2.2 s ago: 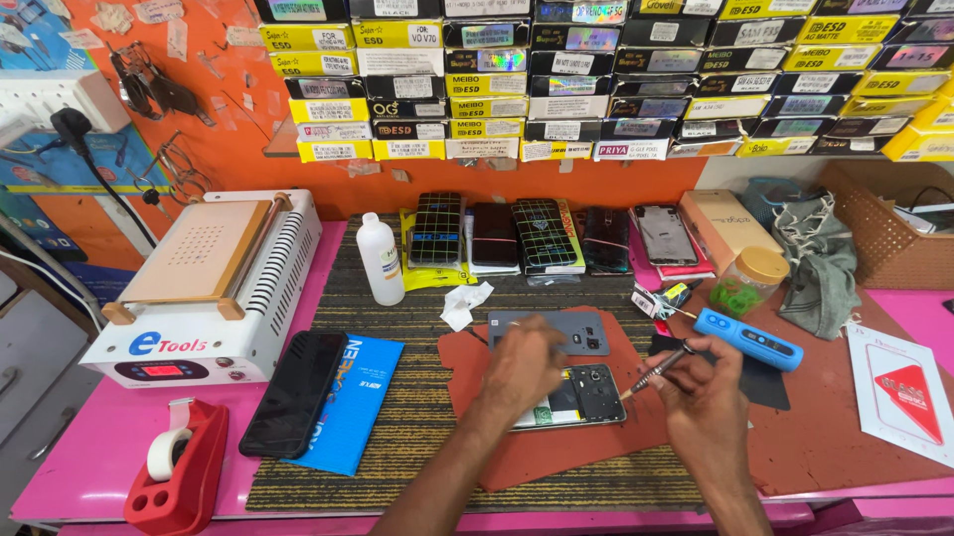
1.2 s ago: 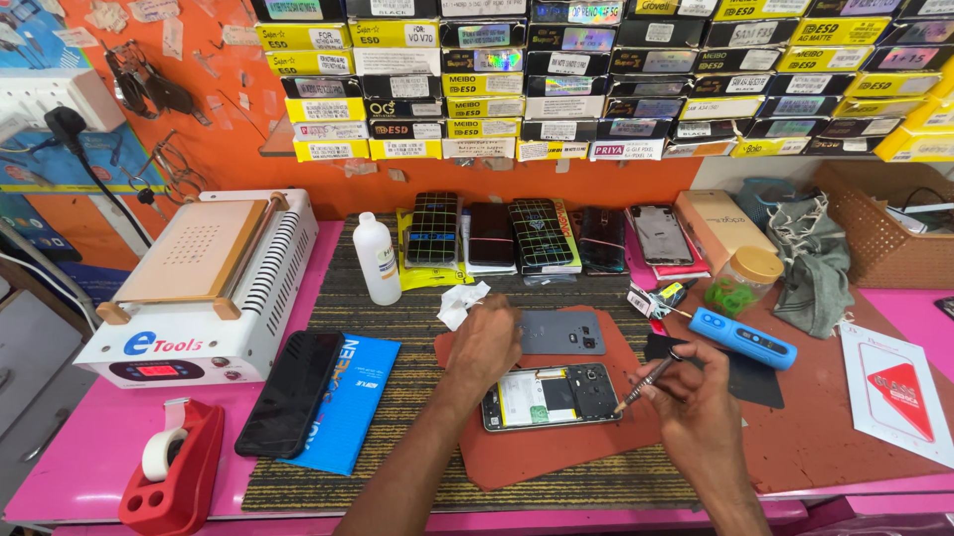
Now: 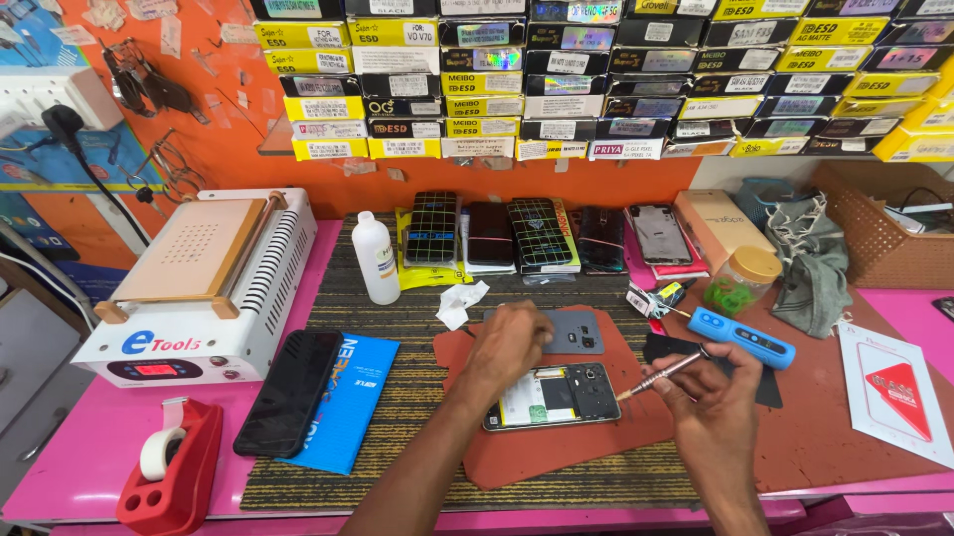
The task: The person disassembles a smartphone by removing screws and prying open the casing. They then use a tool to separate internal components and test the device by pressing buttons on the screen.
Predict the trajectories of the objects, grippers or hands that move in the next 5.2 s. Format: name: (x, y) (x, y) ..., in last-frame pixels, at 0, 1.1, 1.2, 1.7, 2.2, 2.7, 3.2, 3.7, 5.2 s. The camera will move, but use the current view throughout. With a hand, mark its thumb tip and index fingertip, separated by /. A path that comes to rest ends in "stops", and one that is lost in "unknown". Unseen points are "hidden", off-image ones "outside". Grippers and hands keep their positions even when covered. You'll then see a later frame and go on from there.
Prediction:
opened smartphone with exposed battery: (550, 396) (528, 367) (509, 380) (531, 427) (536, 407) (531, 417) stops
slim metal precision screwdriver: (662, 374) (689, 379) (683, 380) (648, 380) (633, 369) (606, 354) (594, 352) (588, 346) (587, 345)
left hand: (540, 339)/(549, 335) (518, 349)/(486, 296) (475, 308)/(506, 302) (561, 386)/(557, 352) (568, 416)/(584, 373) (562, 420)/(573, 381) stops
right hand: (660, 381)/(706, 351) (684, 385)/(737, 356) (681, 386)/(734, 357) (644, 385)/(691, 354) (629, 378)/(668, 345) (600, 360)/(631, 326) (590, 359)/(614, 322) (572, 356)/(601, 313) (576, 352)/(597, 313)

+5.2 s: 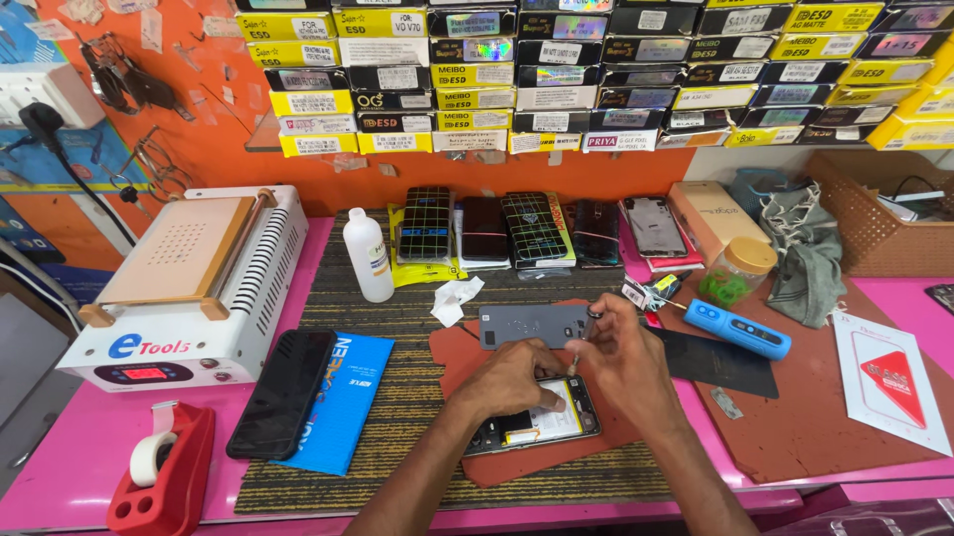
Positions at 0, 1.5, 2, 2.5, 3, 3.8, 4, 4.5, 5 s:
slim metal precision screwdriver: (584, 339) (594, 346) (589, 346) (592, 346) (595, 344) (598, 344) (597, 345) (603, 351) (595, 353)
left hand: (558, 413)/(562, 376) (565, 398)/(572, 375) (563, 399)/(566, 372) (564, 400)/(566, 374) (564, 398)/(567, 370) (565, 399)/(567, 371) (569, 395)/(569, 370) (554, 374)/(558, 366) (513, 327)/(528, 321)
right hand: (573, 347)/(593, 307) (595, 350)/(610, 315) (583, 354)/(599, 314) (588, 350)/(603, 309) (589, 348)/(608, 308) (594, 347)/(619, 310) (596, 347)/(625, 313) (602, 354)/(622, 321) (585, 362)/(607, 320)

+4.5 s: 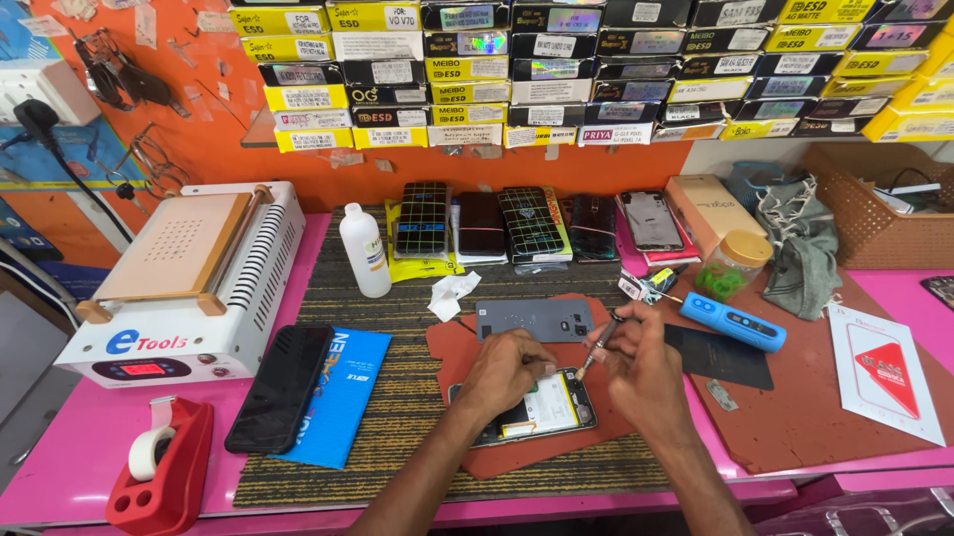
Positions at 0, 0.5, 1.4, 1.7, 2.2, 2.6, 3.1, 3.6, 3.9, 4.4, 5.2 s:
left hand: (551, 368)/(554, 361) (510, 322)/(525, 317) (549, 367)/(561, 364) (553, 366)/(562, 364) (554, 368)/(563, 365) (557, 376)/(572, 362) (557, 390)/(569, 364) stops
right hand: (598, 348)/(617, 315) (581, 356)/(603, 315) (588, 351)/(612, 307) (586, 353)/(606, 311) (588, 352)/(607, 308) (601, 342)/(633, 308) (602, 351)/(629, 317) (582, 362)/(606, 322) (580, 359)/(603, 316) (585, 361)/(607, 314) (598, 352)/(618, 314)

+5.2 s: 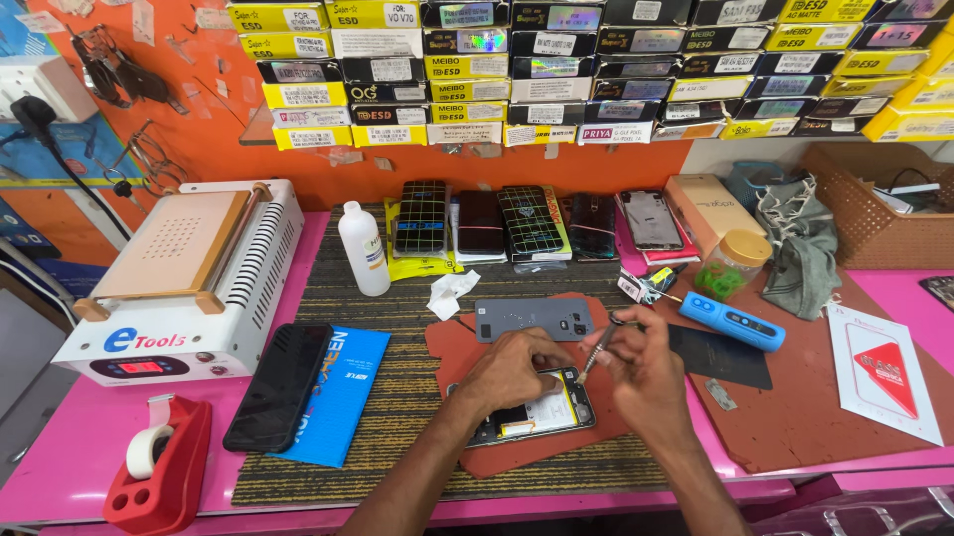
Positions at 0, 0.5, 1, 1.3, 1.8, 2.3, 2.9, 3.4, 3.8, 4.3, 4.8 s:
slim metal precision screwdriver: (599, 350) (604, 355) (597, 361) (596, 367) (596, 358) (605, 356) (607, 358) (613, 377) (614, 385) (612, 389) (603, 383)
left hand: (561, 393)/(573, 366) (568, 372)/(566, 365) (520, 321)/(532, 317) (537, 328)/(549, 320) (562, 437)/(558, 385) (569, 436)/(565, 378) (579, 439)/(582, 379) (581, 401)/(581, 393) (559, 373)/(560, 364) stops
right hand: (598, 351)/(619, 313) (607, 356)/(628, 318) (594, 375)/(613, 331) (594, 377)/(613, 335) (590, 369)/(605, 327) (595, 365)/(615, 323) (607, 365)/(625, 325) (615, 383)/(636, 342) (602, 400)/(628, 361) (609, 403)/(626, 362) (594, 402)/(612, 361)

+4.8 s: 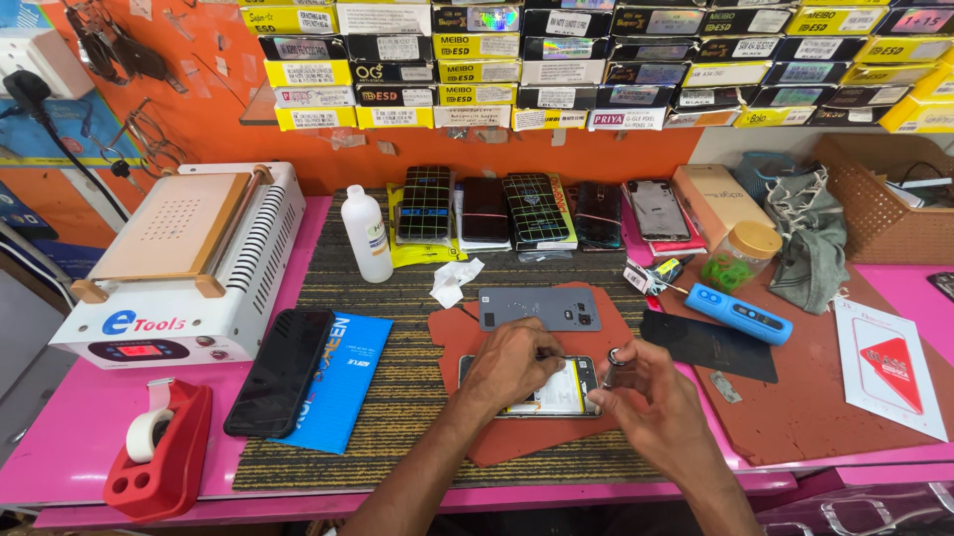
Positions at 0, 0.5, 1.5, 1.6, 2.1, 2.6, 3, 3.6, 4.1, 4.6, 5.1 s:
slim metal precision screwdriver: (610, 377) (616, 375) (617, 375) (620, 371) (613, 372) (616, 372) (621, 371) (628, 367) (670, 368) stops
left hand: (560, 365)/(559, 357) (560, 365)/(560, 355) (561, 367)/(562, 357) (561, 367)/(561, 358) (560, 365)/(561, 356) (560, 363)/(560, 356) (561, 365)/(561, 357) (571, 386)/(580, 374) (595, 417)/(585, 410) (599, 411)/(594, 405) (573, 349)/(554, 352)
right hand: (600, 396)/(620, 355) (611, 391)/(628, 351) (607, 395)/(627, 351) (608, 391)/(630, 345) (605, 392)/(627, 347) (614, 385)/(635, 345) (606, 388)/(632, 342) (629, 375)/(663, 336) (668, 375)/(717, 340) (666, 377)/(714, 343) (660, 379)/(707, 342)

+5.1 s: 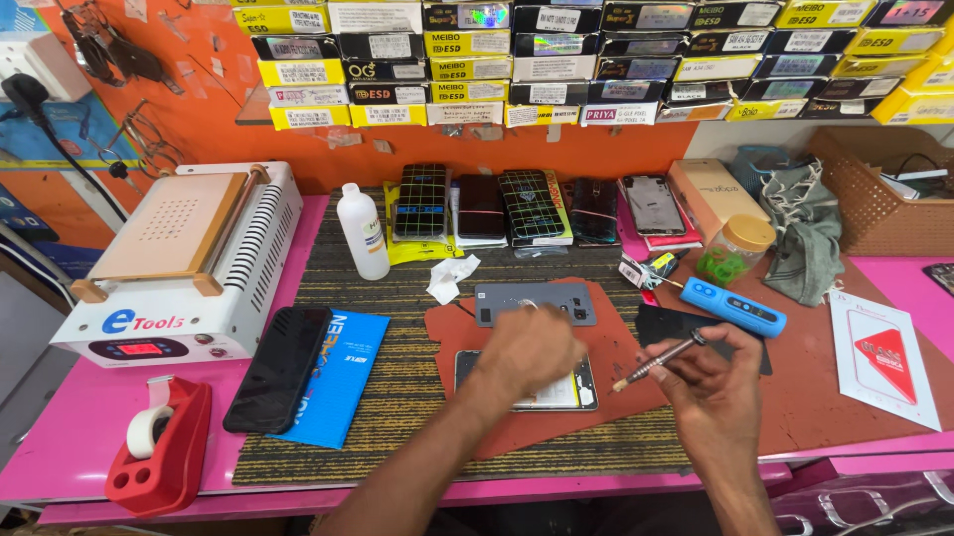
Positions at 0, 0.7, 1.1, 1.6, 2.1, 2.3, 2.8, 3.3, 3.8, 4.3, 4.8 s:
slim metal precision screwdriver: (657, 362) (617, 373) (608, 371) (610, 368) (606, 362) (607, 361) (599, 365) (611, 367) (632, 350) stops
left hand: (570, 345)/(551, 348) (517, 309)/(520, 293) (531, 313)/(532, 307) (555, 338)/(557, 338) (555, 340)/(555, 340) (555, 340)/(556, 339) (556, 340)/(556, 339) (558, 340)/(560, 341) (564, 388)/(583, 380) (558, 382)/(577, 379) (576, 394)/(585, 380)
right hand: (655, 372)/(701, 336) (614, 385)/(640, 344) (592, 387)/(619, 348) (608, 379)/(627, 332) (594, 379)/(615, 335) (596, 378)/(617, 332) (589, 385)/(615, 336) (615, 376)/(635, 336) (633, 357)/(669, 324) (627, 361)/(658, 327) (632, 358)/(669, 325)

